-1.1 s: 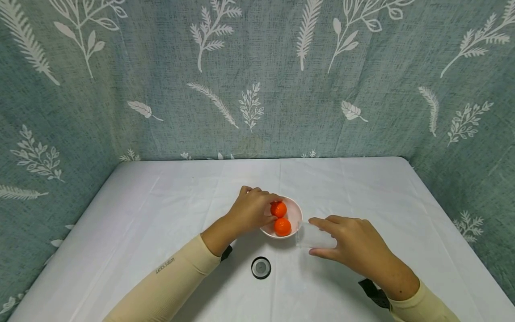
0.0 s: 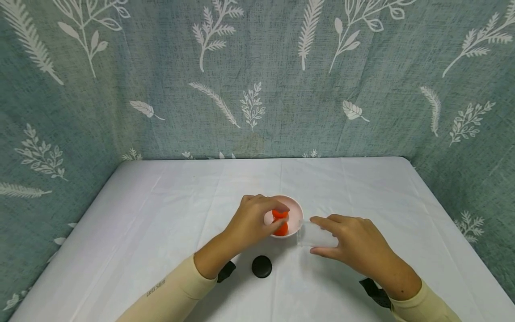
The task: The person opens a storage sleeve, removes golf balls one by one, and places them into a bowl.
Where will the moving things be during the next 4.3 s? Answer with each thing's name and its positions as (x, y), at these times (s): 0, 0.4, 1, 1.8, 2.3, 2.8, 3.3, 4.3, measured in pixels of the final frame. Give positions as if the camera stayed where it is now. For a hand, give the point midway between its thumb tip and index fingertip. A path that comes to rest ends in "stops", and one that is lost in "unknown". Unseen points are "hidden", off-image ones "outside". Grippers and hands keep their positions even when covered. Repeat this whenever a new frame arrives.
blue golf ball: hidden hidden hidden (328, 240) (309, 236) (303, 235) (301, 235) (298, 236)
left hand: (279, 216) (289, 231) (293, 237) (294, 238) (293, 237) stops

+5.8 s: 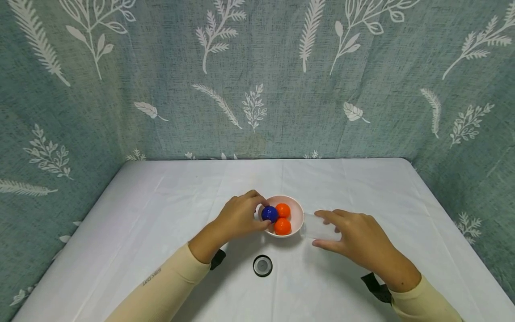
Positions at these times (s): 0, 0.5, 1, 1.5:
clear plastic storage sleeve: (324, 228) (325, 227) (326, 217) (327, 210)
right hand: (307, 229) (308, 228) (308, 216) (314, 204)

